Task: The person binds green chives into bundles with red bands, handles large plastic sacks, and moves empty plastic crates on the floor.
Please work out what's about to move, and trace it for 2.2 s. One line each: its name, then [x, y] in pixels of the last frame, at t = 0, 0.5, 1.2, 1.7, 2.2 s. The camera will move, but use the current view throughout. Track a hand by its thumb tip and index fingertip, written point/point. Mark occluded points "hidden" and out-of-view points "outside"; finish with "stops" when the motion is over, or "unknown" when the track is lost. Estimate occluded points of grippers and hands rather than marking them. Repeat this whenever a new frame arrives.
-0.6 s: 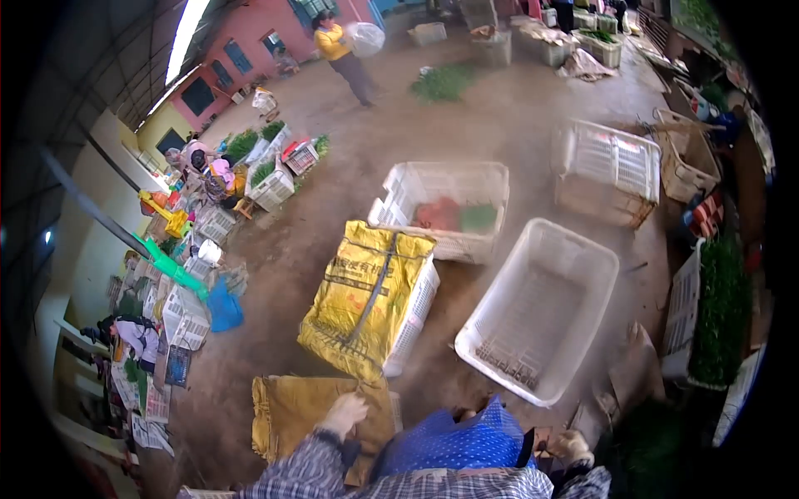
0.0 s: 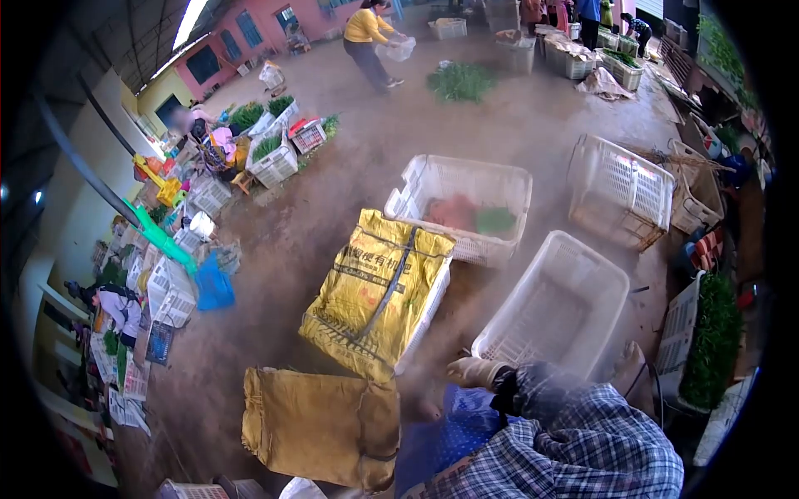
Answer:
brownish-yellow woven sack: [322, 427] [304, 418] [315, 424] [314, 414] [304, 402]
left hand: [399, 406]/[404, 406] [324, 449]/[325, 452] [335, 438]/[342, 435] [343, 419]/[347, 417] [336, 412]/[340, 413]
right hand: [453, 380]/[451, 378] [498, 399]/[499, 394] [519, 446]/[505, 424] [527, 490]/[516, 469] [507, 471]/[501, 444]

